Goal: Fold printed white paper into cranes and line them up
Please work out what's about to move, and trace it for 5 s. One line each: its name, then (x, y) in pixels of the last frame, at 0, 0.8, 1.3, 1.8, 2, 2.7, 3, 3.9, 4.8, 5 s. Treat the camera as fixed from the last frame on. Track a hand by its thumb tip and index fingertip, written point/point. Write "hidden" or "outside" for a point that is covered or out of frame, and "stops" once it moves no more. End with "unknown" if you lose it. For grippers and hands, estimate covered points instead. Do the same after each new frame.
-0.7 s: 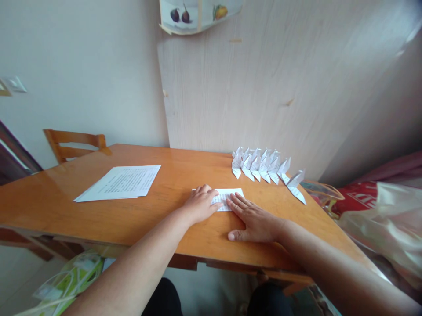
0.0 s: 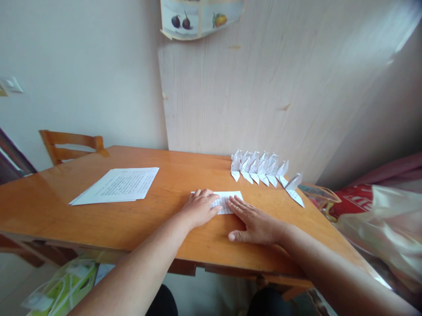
left hand: (220, 208)/(221, 199) (219, 208)/(220, 199) (220, 207)/(220, 199) (220, 207)/(220, 198) (220, 208)/(220, 199) (227, 212)/(219, 198) (228, 214)/(219, 197) (201, 216)/(200, 189) (191, 206)/(196, 189) (204, 212)/(208, 200)
right hand: (231, 243)/(230, 203) (224, 259)/(226, 213) (246, 244)/(247, 212) (231, 203)/(228, 193) (229, 205)/(226, 192) stops

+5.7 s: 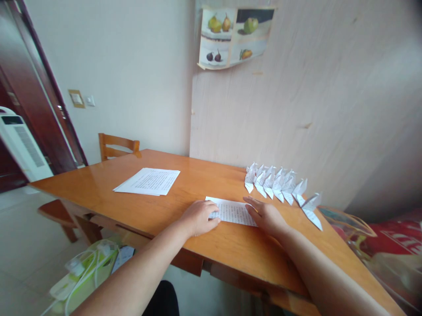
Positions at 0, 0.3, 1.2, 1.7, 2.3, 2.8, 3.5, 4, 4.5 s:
printed white paper sheet: (231, 212) (227, 221) (229, 271) (230, 296) (229, 313) (226, 311) (205, 302) (228, 300) (233, 311)
left hand: (221, 220)/(223, 215) (221, 239)/(221, 228) (211, 263)/(214, 266) (218, 285)/(215, 279) (224, 279)/(214, 299) (210, 272)/(207, 287) (192, 266)/(193, 278) (214, 281)/(219, 272) (217, 287)/(219, 295)
right hand: (248, 207)/(243, 200) (240, 240)/(238, 223) (261, 269)/(255, 273) (259, 282)/(253, 288) (244, 278)/(237, 285) (266, 287)/(260, 297) (303, 280)/(291, 280) (258, 286)/(255, 294) (256, 293)/(254, 301)

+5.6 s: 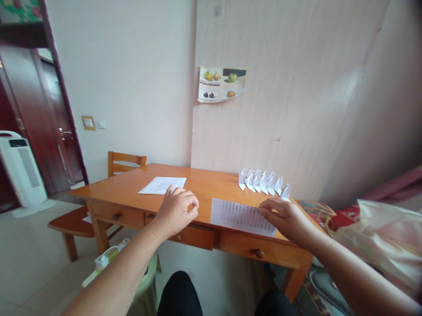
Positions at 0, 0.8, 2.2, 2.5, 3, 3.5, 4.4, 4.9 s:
printed white paper sheet: (243, 217) (243, 223) (239, 210) (241, 211) (242, 209) (237, 207) (231, 215) (231, 213)
left hand: (194, 207)/(196, 211) (235, 206)/(232, 210) (229, 200)/(228, 203) (231, 197)/(227, 195) (247, 183)/(249, 186) (239, 188)/(233, 197) (228, 204)/(233, 206) (227, 205)/(234, 207)
right hand: (261, 210)/(261, 216) (261, 199)/(257, 201) (252, 210)/(248, 214) (252, 206)/(249, 198) (246, 196)/(242, 190) (250, 199)/(246, 194) (248, 237)/(240, 208) (246, 231)/(239, 213)

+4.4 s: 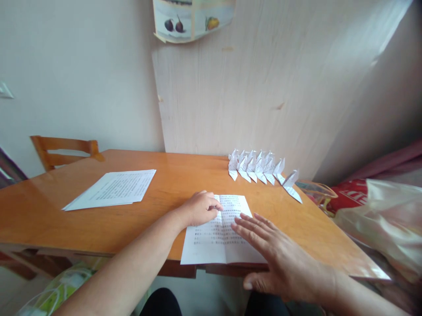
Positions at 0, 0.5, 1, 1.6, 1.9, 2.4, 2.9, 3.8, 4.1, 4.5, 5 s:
printed white paper sheet: (220, 227) (221, 228) (220, 223) (223, 209) (223, 209) (226, 206) (220, 203) stops
left hand: (216, 211)/(224, 212) (214, 213)/(224, 215) (215, 215)/(225, 216) (208, 185)/(211, 186) (192, 171)/(195, 173) (227, 217)/(232, 208) (224, 213)/(228, 204) stops
right hand: (251, 284)/(236, 228) (247, 268)/(234, 234) unknown

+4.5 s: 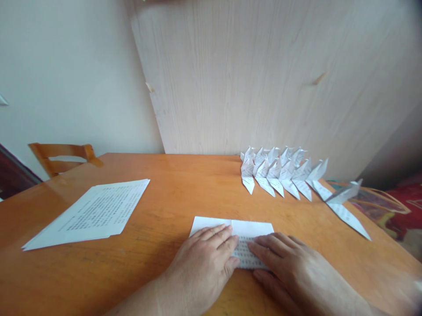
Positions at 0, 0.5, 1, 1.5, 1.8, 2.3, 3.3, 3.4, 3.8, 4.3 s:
left hand: (239, 259)/(242, 239) (236, 258)/(241, 240) (236, 259)/(240, 239) (237, 259)/(241, 239) (237, 259)/(241, 239) (239, 261)/(242, 239) (251, 313)/(243, 243) outside/(244, 243) outside/(244, 242) outside/(245, 243)
right hand: (260, 268)/(254, 259) (260, 268)/(257, 261) (260, 269)/(257, 261) (261, 270)/(256, 260) (261, 269)/(255, 259) (263, 267)/(253, 255) (262, 314)/(256, 251) (263, 315)/(256, 251) outside/(254, 249) outside/(242, 264)

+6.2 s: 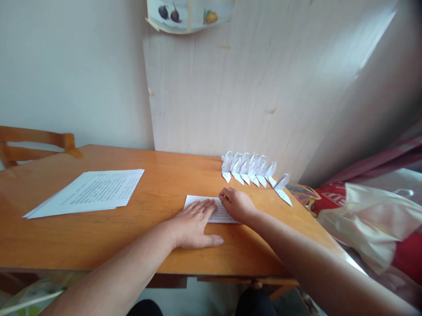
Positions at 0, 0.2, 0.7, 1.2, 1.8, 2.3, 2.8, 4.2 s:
left hand: (224, 243)/(217, 206) (224, 244)/(216, 207) (223, 244)/(217, 206) (228, 250)/(222, 214) (210, 256)/(206, 222) (189, 255)/(189, 221) (192, 214)/(189, 213) (216, 218)/(216, 205)
right hand: (223, 196)/(223, 200) (217, 196)/(221, 199) (216, 198)/(221, 198) (215, 198)/(221, 198) (215, 198)/(221, 199) (215, 198)/(221, 200) (215, 198)/(221, 199) (223, 219)/(226, 221)

